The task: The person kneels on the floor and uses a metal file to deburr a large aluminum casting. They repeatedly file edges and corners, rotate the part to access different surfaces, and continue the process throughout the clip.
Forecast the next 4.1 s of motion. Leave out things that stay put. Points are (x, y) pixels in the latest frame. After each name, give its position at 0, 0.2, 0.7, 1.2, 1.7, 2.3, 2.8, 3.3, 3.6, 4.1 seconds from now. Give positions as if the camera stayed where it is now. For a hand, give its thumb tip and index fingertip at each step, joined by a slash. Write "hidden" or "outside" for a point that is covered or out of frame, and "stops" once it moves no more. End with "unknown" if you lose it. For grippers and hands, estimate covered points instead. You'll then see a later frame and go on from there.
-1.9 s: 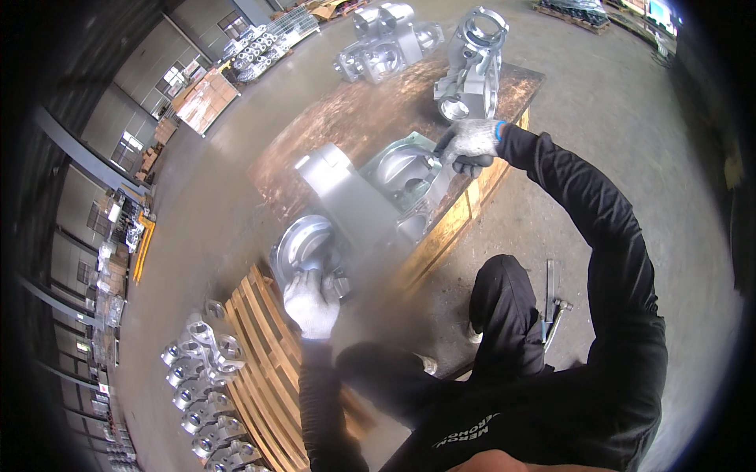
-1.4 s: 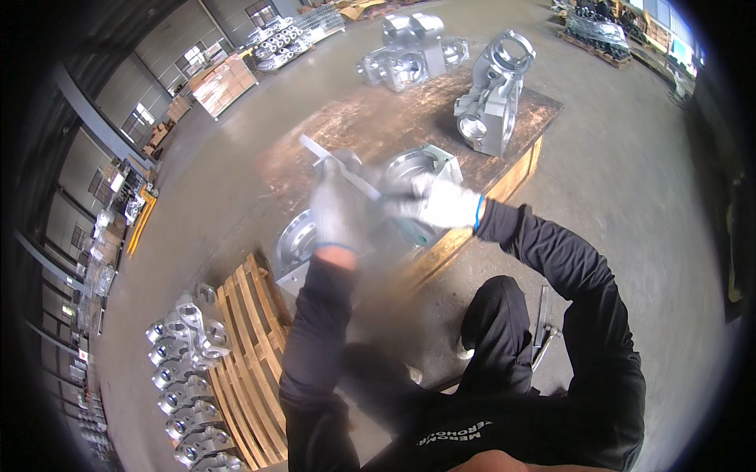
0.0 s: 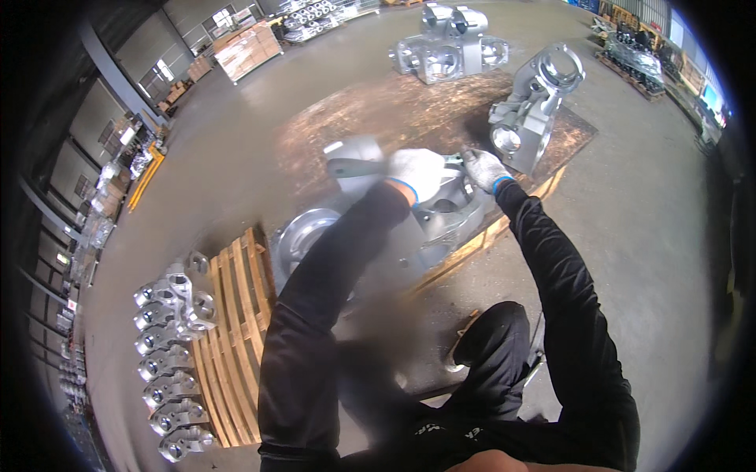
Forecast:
metal file with green handle: (387, 166) (396, 172) (404, 146) (423, 145) (391, 148) (452, 235) (431, 226) (395, 237) (377, 269) (391, 329)
left hand: (442, 178)/(433, 178) (444, 174)/(433, 176) (441, 197)/(444, 196) (437, 189)/(449, 190) (434, 149)/(436, 145) (312, 245)/(299, 233) (308, 257)/(305, 246) (311, 254)/(304, 246) (308, 254)/(305, 244) (304, 251)/(301, 243)
right hand: (461, 147)/(465, 156) (462, 147)/(467, 155) (463, 146)/(468, 157) (463, 148)/(471, 156) (482, 142)/(485, 128) (464, 265)/(466, 237) (446, 258)/(441, 231) (415, 274)/(400, 241) (394, 303)/(389, 274) (412, 350)/(402, 331)

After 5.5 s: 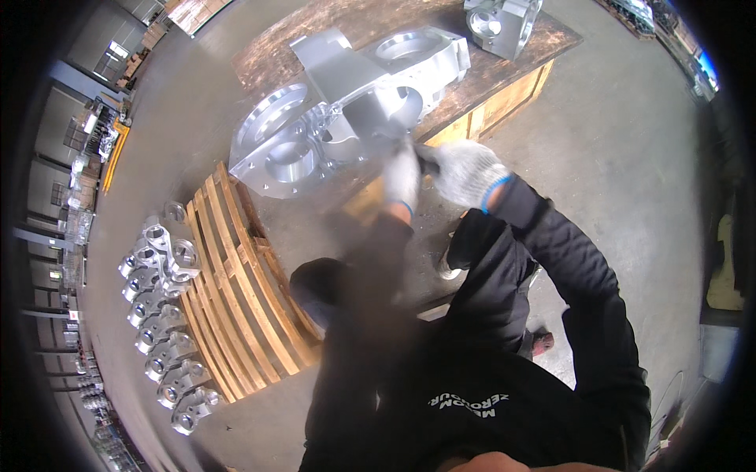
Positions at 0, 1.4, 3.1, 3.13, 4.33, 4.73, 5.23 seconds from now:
large aluminum casting: (348, 104) (358, 96) (371, 121) (372, 124) (372, 123) (371, 119) (369, 115)
metal file with green handle: (408, 153) (364, 144) (410, 134) (410, 136) (390, 102) (405, 102) (393, 94)
left hand: (407, 137)/(422, 153) (278, 100)/(269, 125) (302, 108)/(295, 125) (303, 109)/(296, 125) (323, 106)/(315, 118) (329, 105)/(319, 115) (336, 107)/(325, 114)
right hand: (433, 174)/(427, 163) (357, 165)/(355, 159) (447, 159)/(419, 139) (451, 160)/(429, 135) (410, 116)/(406, 122) (401, 127)/(393, 113) (393, 126)/(390, 119)

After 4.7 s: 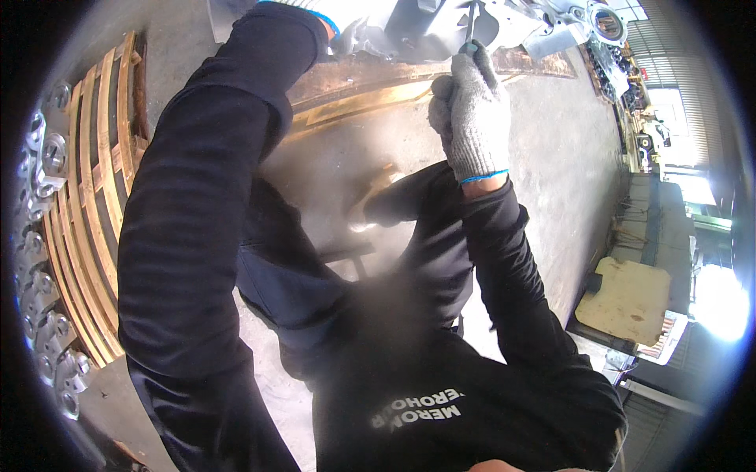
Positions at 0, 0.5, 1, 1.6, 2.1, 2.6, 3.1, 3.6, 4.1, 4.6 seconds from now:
large aluminum casting: (402, 24) (402, 19) (397, 6) outside outside outside outside outside outside outside
metal file with green handle: (470, 33) (468, 18) (472, 3) (471, 8) (463, 15) (461, 40) (464, 35) (449, 34) (458, 33) (456, 51)
right hand: (442, 53)/(446, 34) (440, 47)/(437, 38) (445, 35)/(437, 31) (454, 50)/(455, 27) (447, 45)/(439, 31) (453, 51)/(442, 50) (451, 49)/(459, 21) (433, 68)/(442, 35) (443, 53)/(436, 34) (438, 78)/(444, 48)

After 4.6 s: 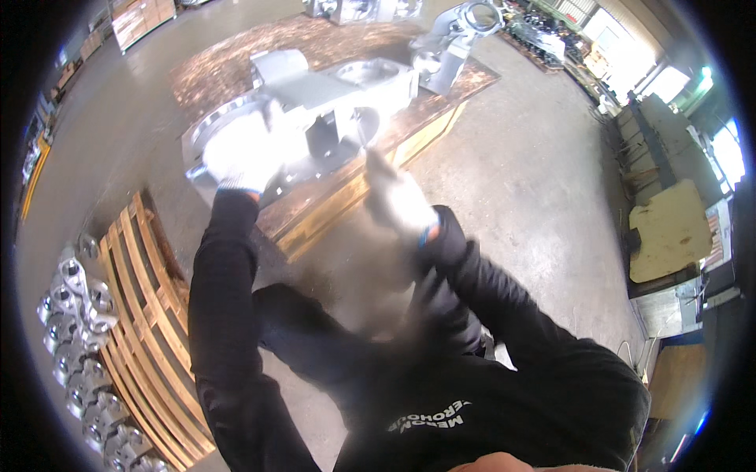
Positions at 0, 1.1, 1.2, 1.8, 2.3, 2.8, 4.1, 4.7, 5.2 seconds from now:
large aluminum casting: (313, 106) (314, 117) (314, 118) (310, 125) (310, 125) (310, 125) (323, 161) (324, 141) (318, 124)
metal file with green handle: (363, 142) (372, 144) (371, 142) (384, 166) (376, 136) (374, 134) (370, 130) (368, 126) (380, 141)
left hand: (278, 111)/(264, 122) (319, 131)/(279, 135) (318, 132)/(277, 137) (401, 180)/(384, 163) (397, 161)/(384, 161) (412, 161)/(392, 164) (298, 127)/(266, 120) (281, 138)/(256, 128) (300, 135)/(270, 130)
right hand: (359, 169)/(355, 143) (376, 178)/(372, 152) (379, 184)/(374, 160) (395, 198)/(389, 184) (410, 162)/(398, 159) (402, 167)/(387, 155) (381, 158)/(381, 159) (382, 144)/(381, 160) (378, 151)/(376, 165)

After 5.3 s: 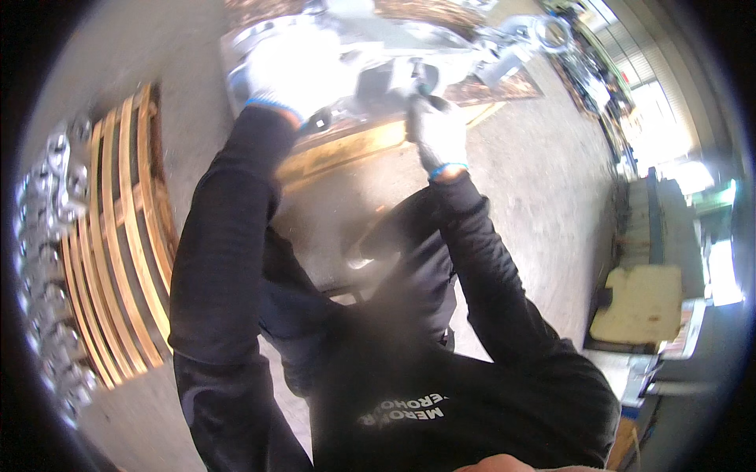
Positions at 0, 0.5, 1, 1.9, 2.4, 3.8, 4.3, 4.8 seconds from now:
large aluminum casting: (364, 57) (375, 54) (370, 53) (364, 57) (354, 58) (339, 60) (352, 62) (354, 62)
metal file with green handle: (421, 83) (419, 111) (437, 102) (334, 151) (347, 78) (350, 116) (344, 117) (357, 132)
left hand: (353, 62)/(329, 38) (356, 60)/(318, 43) (338, 61)/(310, 42) (321, 55)/(295, 42) (299, 54)/(285, 39) (296, 49)/(273, 48) (310, 51)/(275, 50) (313, 51)/(281, 48)
right hand: (421, 108)/(411, 118) (408, 121)/(407, 103) (435, 119)/(419, 124) (348, 182)/(341, 154) (351, 106)/(327, 97) (361, 153)/(344, 117) (358, 160)/(346, 128) (369, 152)/(356, 131)

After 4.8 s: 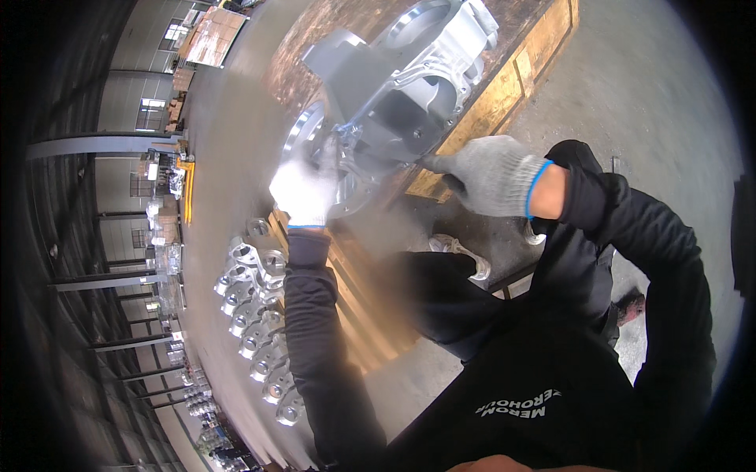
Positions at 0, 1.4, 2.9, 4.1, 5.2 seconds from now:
metal file with green handle: (419, 164) (404, 151) (402, 135) (374, 151) (410, 162)
left hand: (332, 136)/(316, 146) (318, 146)/(310, 147) (315, 144)/(305, 152) (392, 164)/(409, 156) (410, 174)/(430, 167)
right hand: (440, 175)/(420, 161) (412, 168)/(387, 156) (415, 156)/(399, 143) (405, 176)/(394, 164) (434, 183)/(428, 160)

